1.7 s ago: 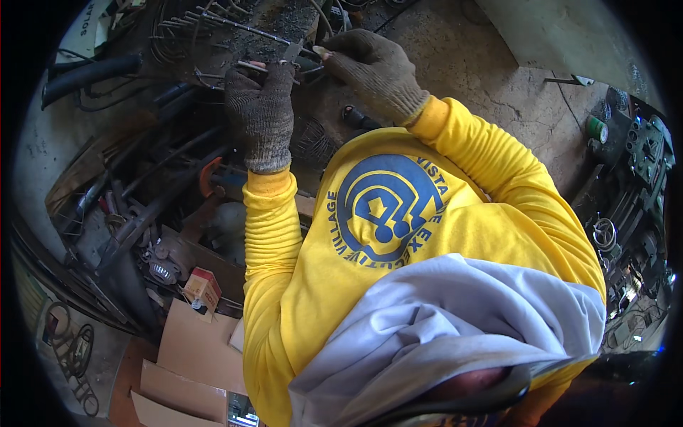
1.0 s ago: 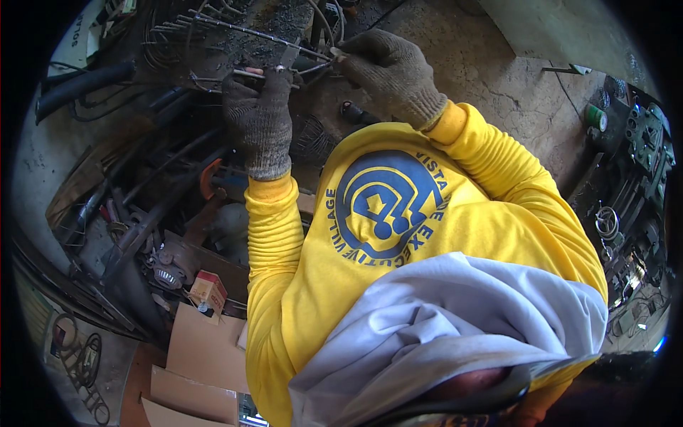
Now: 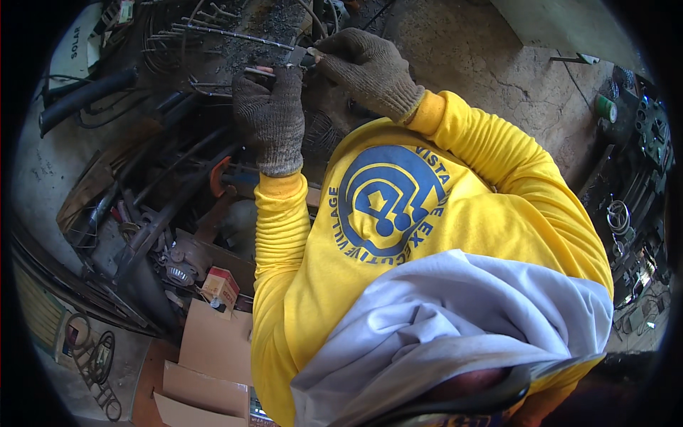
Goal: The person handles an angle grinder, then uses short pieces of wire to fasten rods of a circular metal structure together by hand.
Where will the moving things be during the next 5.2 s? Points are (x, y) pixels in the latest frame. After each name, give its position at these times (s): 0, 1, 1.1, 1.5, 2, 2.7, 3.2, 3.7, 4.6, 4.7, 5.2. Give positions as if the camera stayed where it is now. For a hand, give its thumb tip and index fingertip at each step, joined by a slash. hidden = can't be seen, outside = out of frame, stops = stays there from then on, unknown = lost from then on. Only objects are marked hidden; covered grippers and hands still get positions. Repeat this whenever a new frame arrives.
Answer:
small piece of white chalk: (314, 53) (346, 69) (361, 64) (396, 68) (393, 65) stops
flat metal spacer with short rod: (292, 60) (224, 75) (200, 55) (188, 39) (200, 42) (220, 50) (234, 51) (250, 57) (272, 65) (273, 64) (240, 81)
left hand: (295, 65)/(272, 72) (227, 78)/(208, 87) (203, 63)/(187, 71) (185, 48)/(170, 54) (197, 51)/(184, 59) (220, 58)/(198, 65) (234, 62)/(208, 61) (248, 66)/(224, 64) (265, 75)/(250, 70) (266, 76)/(252, 70) (241, 87)/(218, 88)
right hand: (317, 62)/(321, 48) (351, 73)/(353, 64) (364, 70)/(366, 63) (399, 70)/(401, 66) stops

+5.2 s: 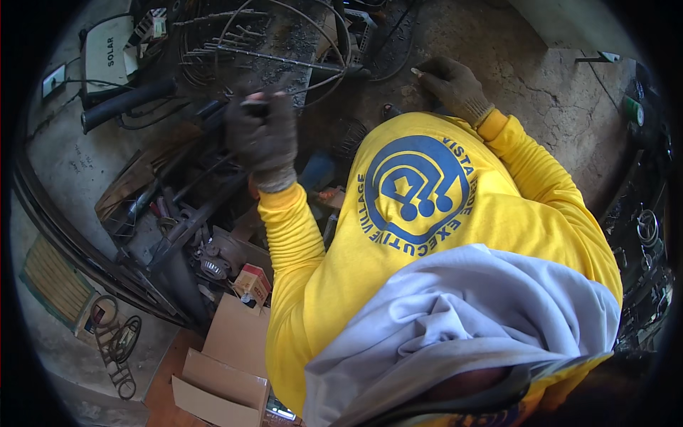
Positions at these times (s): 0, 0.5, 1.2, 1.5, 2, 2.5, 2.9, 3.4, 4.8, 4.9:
circular metal rod frame: (283, 58) (283, 58) (274, 55) (270, 83) (265, 145) (260, 142) (250, 144) (246, 146) (249, 132) (250, 129)
small piece of white chalk: (416, 72) (412, 68) (421, 40) (326, 11) (239, 115) (243, 113) (236, 105) (229, 95) hidden hidden
flat metal spacer with short rod: (275, 89) (223, 89) hidden hidden hidden hidden hidden hidden hidden hidden
left hand: (276, 94)/(256, 95) (222, 87)/(214, 89) (234, 49)/(219, 52) (225, 57)/(216, 62) (214, 95)/(202, 100) (214, 90)/(201, 95) (211, 89)/(197, 93) (209, 90)/(196, 93) (213, 85)/(203, 88) (214, 83)/(204, 86)
right hand: (420, 75)/(421, 69) (415, 71)/(416, 65) (425, 47)/(420, 38) (333, 11)/(319, 3) (242, 101)/(226, 111) (256, 96)/(226, 116) (240, 89)/(218, 109) (237, 83)/(214, 102) (254, 76)/(234, 84) (256, 76)/(238, 84)

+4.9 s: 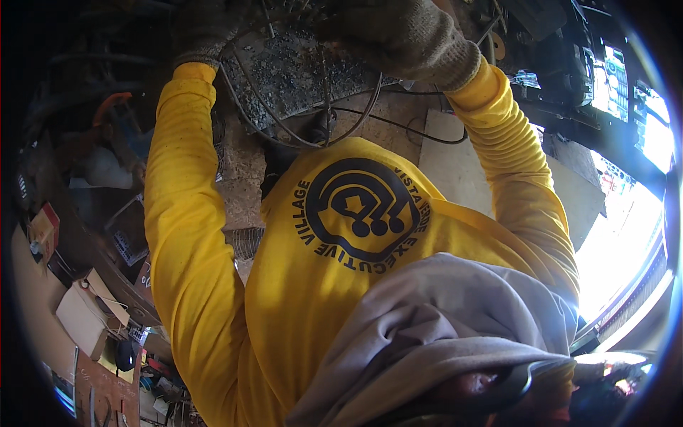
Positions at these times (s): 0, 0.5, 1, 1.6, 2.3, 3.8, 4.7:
right hand: (344, 43)/(325, 25) (350, 42)/(323, 28) (353, 41)/(328, 26) (353, 52)/(332, 43) (373, 52)/(353, 42) (355, 85)/(346, 75) (366, 92)/(358, 79)

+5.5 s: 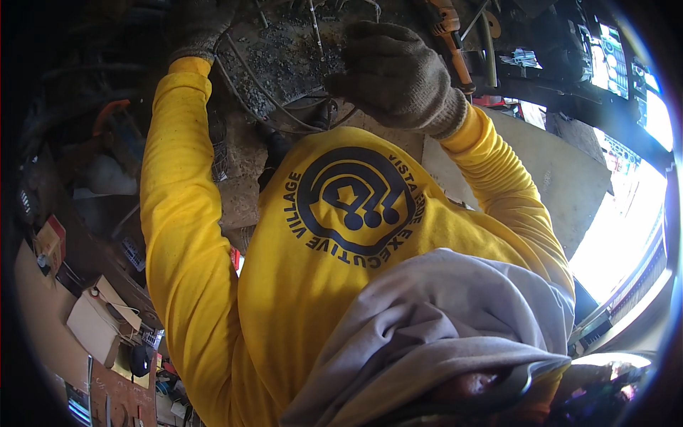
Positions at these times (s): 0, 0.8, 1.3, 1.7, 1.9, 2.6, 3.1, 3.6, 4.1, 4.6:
circular metal rod frame: (301, 51) (303, 52) (306, 49) (299, 53) (296, 56) (291, 56) (298, 58) (293, 57) (313, 70) (307, 69)
small piece of white chalk: hidden hidden hidden (344, 112) (339, 113) (330, 117) (315, 121) (324, 115) (331, 133) (316, 130)
right hand: (351, 92)/(342, 80) (352, 104)/(340, 92) (367, 97)/(360, 84) (350, 122)/(350, 111) (345, 121)/(344, 110) (336, 123)/(336, 109) (313, 133)/(325, 120) (314, 128)/(328, 118) (321, 141)/(331, 130) (311, 139)/(321, 128)

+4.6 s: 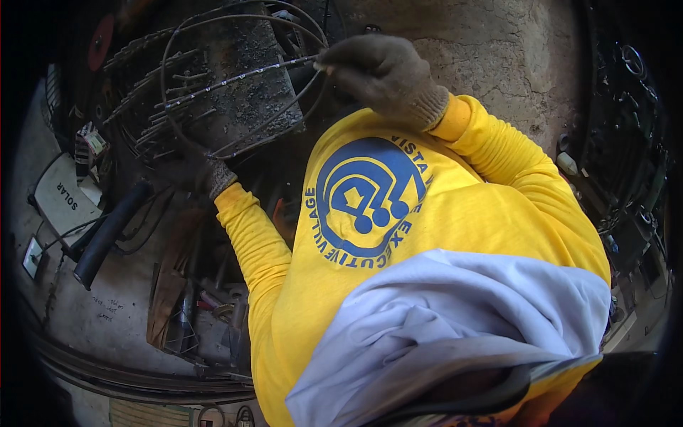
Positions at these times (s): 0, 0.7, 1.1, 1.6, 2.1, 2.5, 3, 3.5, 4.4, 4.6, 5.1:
circular metal rod frame: (244, 81) (246, 82) (247, 81) (239, 104) (232, 104) (252, 73) (278, 81) stops
small piece of white chalk: (321, 67) (320, 73) (363, 50) (375, 48) (327, 103) (263, 110) hidden hidden (306, 100) (286, 107) hidden
flat metal spacer with short rod: hidden hidden (171, 153) (218, 168) (218, 168) (253, 113) (275, 95) (265, 118) (293, 97) stops
left hand: (176, 128)/(139, 155) (177, 127)/(145, 151) (180, 146)/(162, 155) (226, 159)/(221, 154) (226, 153)/(225, 150) (258, 122)/(262, 117) (293, 112)/(283, 102) (283, 115)/(276, 104) (315, 131)/(293, 107) (296, 124)/(297, 110) (309, 123)/(292, 107)
right hand: (330, 75)/(321, 60) (332, 72)/(322, 58) (367, 59)/(359, 42) (383, 50)/(375, 43) (338, 99)/(320, 90) (266, 111)/(263, 97) (271, 110)/(277, 99) (276, 116)/(281, 106) (315, 106)/(310, 92) (297, 113)/(293, 99) (287, 122)/(291, 109)

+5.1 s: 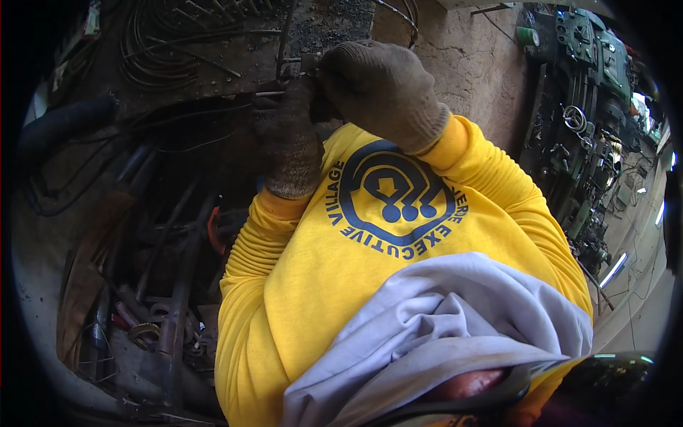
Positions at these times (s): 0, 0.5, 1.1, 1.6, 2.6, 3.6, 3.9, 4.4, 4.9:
small piece of white chalk: hidden hidden hidden (371, 68) hidden (370, 68) (366, 67) (360, 66) (354, 66)
flat metal spacer with short rod: (306, 67) (319, 71) (316, 71) (330, 72) (329, 72) (337, 71) (336, 72) (334, 72) (325, 76)
left hand: (314, 98)/(307, 76) (326, 106)/(326, 85) (316, 109)/(316, 78) (334, 108)/(335, 87) (328, 108)/(331, 81) (340, 111)/(337, 85) (338, 109)/(340, 85) (337, 110)/(337, 82) (328, 113)/(327, 91)
right hand: (322, 77)/(326, 68) (364, 71)/(360, 63) (330, 74)/(337, 70) (380, 77)/(376, 69) (354, 89)/(352, 82) (380, 74)/(374, 66) (376, 69)/(367, 61) (360, 74)/(359, 69) (369, 75)/(363, 68)

